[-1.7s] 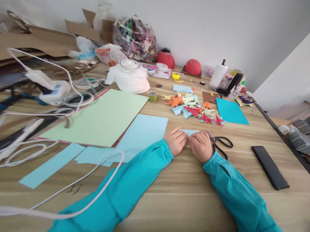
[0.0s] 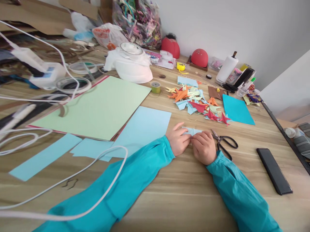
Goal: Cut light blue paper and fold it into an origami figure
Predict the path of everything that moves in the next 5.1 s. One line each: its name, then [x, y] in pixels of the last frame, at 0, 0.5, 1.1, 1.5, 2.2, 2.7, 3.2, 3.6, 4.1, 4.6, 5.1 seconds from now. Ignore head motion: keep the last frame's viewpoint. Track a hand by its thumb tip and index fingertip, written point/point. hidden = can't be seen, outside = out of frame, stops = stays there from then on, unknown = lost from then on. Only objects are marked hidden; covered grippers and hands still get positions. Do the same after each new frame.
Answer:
left hand: [190, 139]/[189, 141] [189, 139]/[190, 138] [186, 136]/[191, 137] [191, 139]/[192, 140] [190, 139]/[191, 141] [190, 141]/[191, 143] [188, 138]/[189, 140] [190, 139]/[191, 141] [190, 140]/[191, 142] [189, 139]/[192, 141] [185, 129]/[188, 129]
right hand: [194, 141]/[190, 142] [195, 140]/[191, 142] [195, 139]/[192, 136] [194, 139]/[191, 140] [193, 140]/[190, 140] [193, 142]/[189, 142] [200, 138]/[196, 137] [195, 141]/[191, 140] [195, 141]/[190, 142] [195, 141]/[190, 140] [199, 137]/[200, 127]

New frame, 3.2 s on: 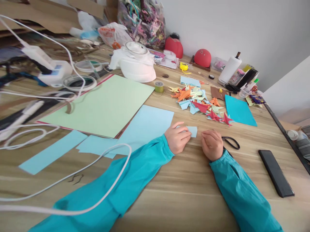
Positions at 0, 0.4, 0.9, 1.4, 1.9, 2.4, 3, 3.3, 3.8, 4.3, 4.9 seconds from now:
small folded light blue paper: [192, 131] [193, 132] [193, 131] [193, 132] [193, 128] [194, 132] [196, 134] stops
left hand: [190, 137]/[192, 140] [192, 139]/[193, 141] [192, 140]/[193, 141] [191, 139]/[194, 141] [188, 129]/[190, 129] [188, 126]/[185, 125] [195, 134]/[188, 132] [194, 134]/[187, 134] [192, 138]/[197, 129] [192, 138]/[195, 129] [192, 132]/[191, 130]
right hand: [202, 138]/[198, 137] [197, 141]/[193, 140] [198, 141]/[192, 141] [197, 141]/[193, 140] [201, 137]/[203, 127] [202, 135]/[204, 127] [199, 136]/[201, 134] [199, 135]/[201, 135] [204, 133]/[205, 134] [203, 133]/[205, 134] [202, 136]/[203, 135]

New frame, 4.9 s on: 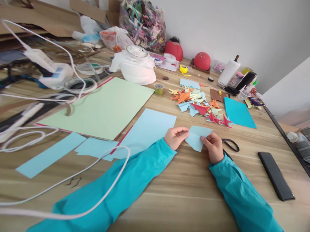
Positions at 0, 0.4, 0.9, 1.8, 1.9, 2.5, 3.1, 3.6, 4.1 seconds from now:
small folded light blue paper: [198, 137] [195, 141] [198, 138] [197, 135] [197, 135] [197, 135] [195, 135] [193, 132] [193, 131]
left hand: [191, 134]/[191, 132] [189, 134]/[190, 132] [197, 143]/[196, 136] [194, 133]/[193, 136] [194, 133]/[193, 137] [194, 133]/[193, 136] [191, 130]/[191, 132] [189, 127]/[189, 127] [189, 127]/[189, 128]
right hand: [201, 138]/[203, 137] [200, 139]/[201, 137] [202, 139]/[201, 140] [197, 139]/[198, 143] [197, 140]/[197, 142] [195, 140]/[197, 144] [193, 142]/[198, 149] [194, 143]/[195, 143] [196, 140]/[197, 145]

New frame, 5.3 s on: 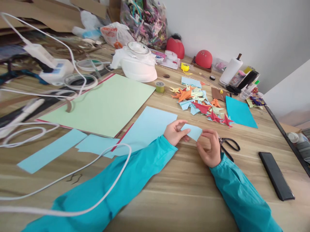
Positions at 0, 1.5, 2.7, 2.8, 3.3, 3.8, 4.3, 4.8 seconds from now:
small folded light blue paper: [192, 132] [193, 143] [193, 146] [193, 146] [193, 146] [196, 143] [196, 139] [197, 138]
left hand: [194, 130]/[188, 123] [199, 139]/[198, 139] [198, 142]/[198, 144] [198, 142]/[197, 144] [197, 139]/[196, 142] [196, 132]/[197, 132] [196, 133]/[195, 128] [193, 130]/[193, 127]
right hand: [199, 142]/[200, 137] [199, 140]/[199, 140] [197, 142]/[197, 143] [197, 142]/[197, 143] [198, 139]/[198, 142] [202, 135]/[202, 139] [204, 134]/[203, 137] [205, 133]/[204, 136]

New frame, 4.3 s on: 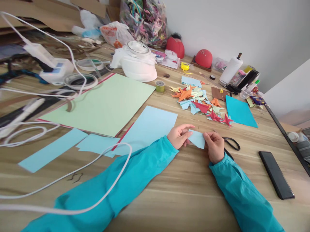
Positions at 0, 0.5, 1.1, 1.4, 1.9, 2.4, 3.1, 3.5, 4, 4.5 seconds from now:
small folded light blue paper: [197, 139] [198, 137] [190, 144] [189, 144] [193, 141] [192, 144] [192, 146] [194, 146] stops
left hand: [196, 132]/[195, 128] [194, 129]/[194, 126] [195, 131]/[192, 133] [191, 132]/[190, 130] [191, 131]/[192, 131] [193, 135]/[194, 134] [192, 134]/[192, 137] [192, 139]/[193, 142] [192, 138]/[192, 137] [192, 138]/[192, 138]
right hand: [204, 133]/[204, 137] [206, 132]/[205, 136] [198, 138]/[197, 137] [185, 159]/[192, 135] [200, 140]/[205, 131] [198, 140]/[200, 134] [199, 140]/[199, 136] [200, 139]/[198, 135] [201, 139]/[200, 134] [200, 139]/[201, 136]

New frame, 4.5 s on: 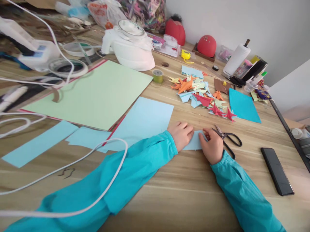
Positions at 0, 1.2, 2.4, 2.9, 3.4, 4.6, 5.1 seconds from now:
right hand: [200, 134]/[202, 131] [201, 141]/[192, 139] stops

